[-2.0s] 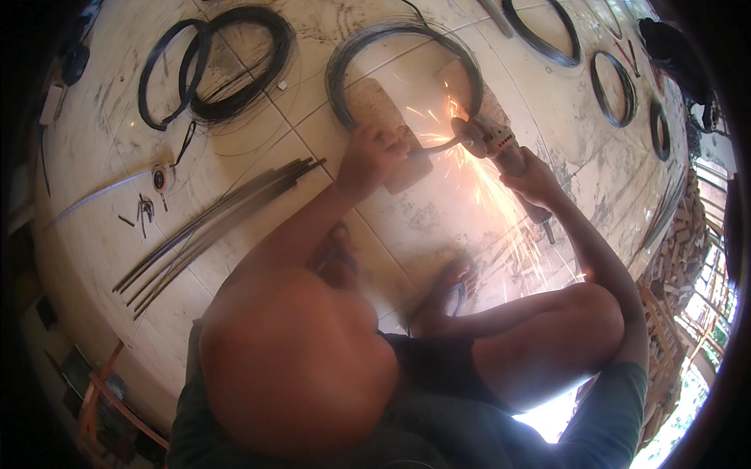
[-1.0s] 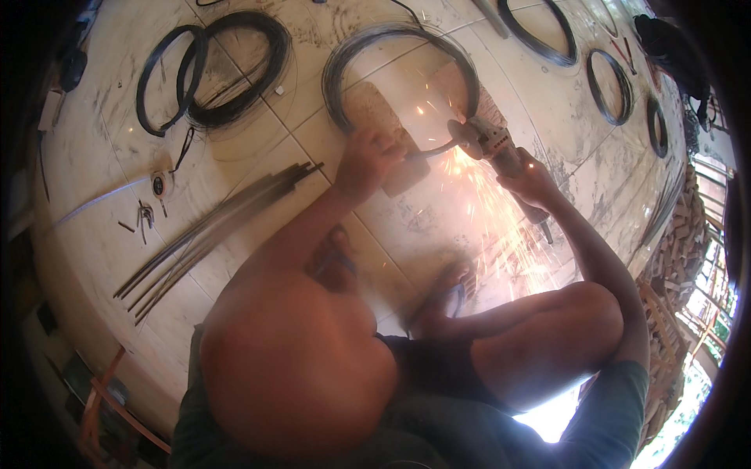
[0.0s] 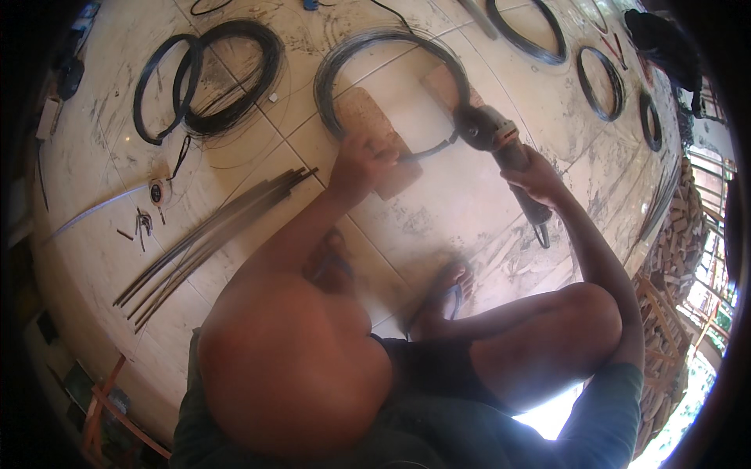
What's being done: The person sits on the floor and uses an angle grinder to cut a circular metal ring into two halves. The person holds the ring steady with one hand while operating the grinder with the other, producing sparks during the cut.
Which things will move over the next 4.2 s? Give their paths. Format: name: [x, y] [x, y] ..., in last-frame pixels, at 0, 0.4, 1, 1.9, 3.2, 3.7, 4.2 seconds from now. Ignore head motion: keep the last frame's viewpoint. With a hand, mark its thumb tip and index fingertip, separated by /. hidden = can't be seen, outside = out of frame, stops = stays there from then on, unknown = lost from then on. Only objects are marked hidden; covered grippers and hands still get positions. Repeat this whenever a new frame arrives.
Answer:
angle grinder: [506, 149] [566, 136] [596, 135] [598, 186] [596, 172] [593, 160] [583, 142]
coil of dark metal wire: [392, 95] [392, 94] [363, 23] [216, 31] stops
coil of dark metal wire: [526, 25] [526, 25] [526, 25] [526, 25] [440, 56] [376, 104] [389, 100]
left hand: [390, 164]/[394, 154] [361, 169]/[370, 133] [295, 32]/[292, 40] [552, 20]/outside [439, 33]/[423, 45] [325, 98]/[314, 105] [428, 169]/[413, 147]
right hand: [503, 173]/[511, 157] [558, 149]/[560, 141] [591, 140]/[584, 143] [597, 185]/[584, 187] [591, 167]/[580, 169] [591, 156]/[580, 158] [578, 142]/[567, 146]

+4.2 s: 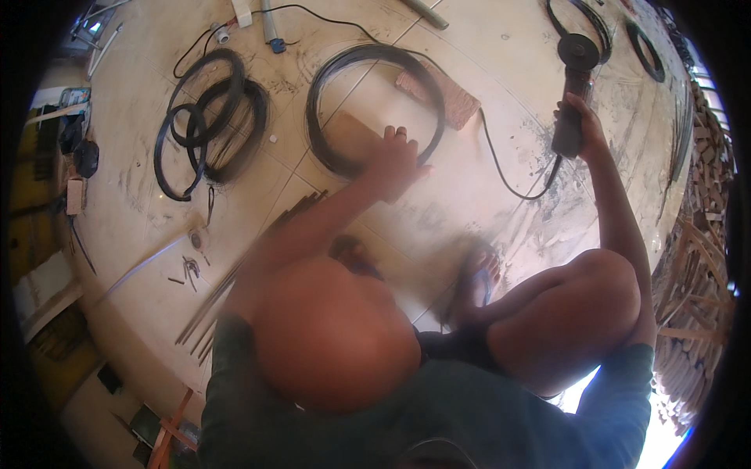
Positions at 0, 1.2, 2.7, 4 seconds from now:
angle grinder: [574, 94] [560, 90] [511, 106] [499, 141]
left hand: [427, 166]/[409, 149] [367, 267]/[376, 257] [325, 105]/[315, 96] [403, 175]/[400, 157]
right hand: [567, 96]/[560, 103] [549, 92]/[544, 98] [514, 132]/[512, 112] [505, 166]/[509, 140]

